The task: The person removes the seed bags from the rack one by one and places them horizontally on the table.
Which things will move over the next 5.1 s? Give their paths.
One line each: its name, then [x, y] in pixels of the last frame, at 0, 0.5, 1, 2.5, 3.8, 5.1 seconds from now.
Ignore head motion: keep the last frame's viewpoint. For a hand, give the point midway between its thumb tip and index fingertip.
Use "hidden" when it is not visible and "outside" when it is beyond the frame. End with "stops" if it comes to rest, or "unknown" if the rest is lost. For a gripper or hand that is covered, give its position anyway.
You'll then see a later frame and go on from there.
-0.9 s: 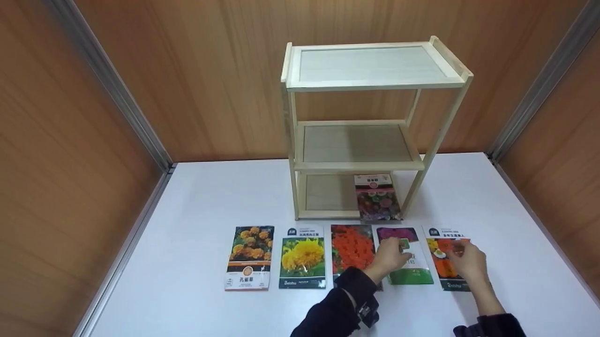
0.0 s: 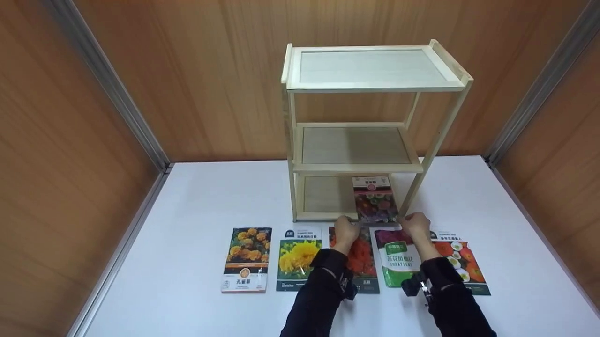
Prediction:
seed packet with purple and pink flowers: [375, 199] [375, 199] [374, 200] [359, 214] [358, 237] [363, 246]
left hand: [352, 223] [356, 217] [357, 222] [334, 223] [331, 245] [336, 249]
right hand: [399, 221] [399, 221] [396, 224] [378, 225] [374, 252] [386, 238]

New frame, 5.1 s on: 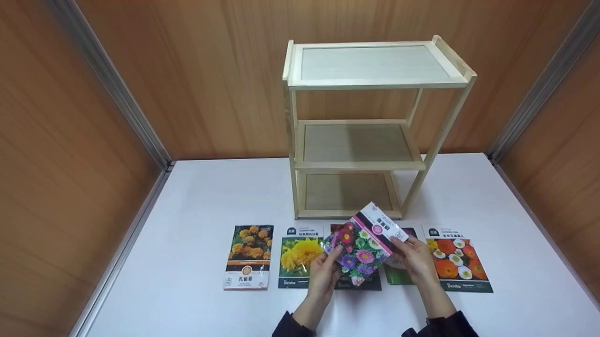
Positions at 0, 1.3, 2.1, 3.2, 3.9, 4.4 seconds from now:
seed packet with purple and pink flowers: [365, 243] [358, 260] [355, 244] [353, 237] [359, 245] [379, 248]
left hand: [338, 247] [334, 259] [327, 241] [338, 250] [340, 255] [344, 256]
right hand: [388, 235] [383, 247] [388, 243] [375, 253] [378, 249] [397, 254]

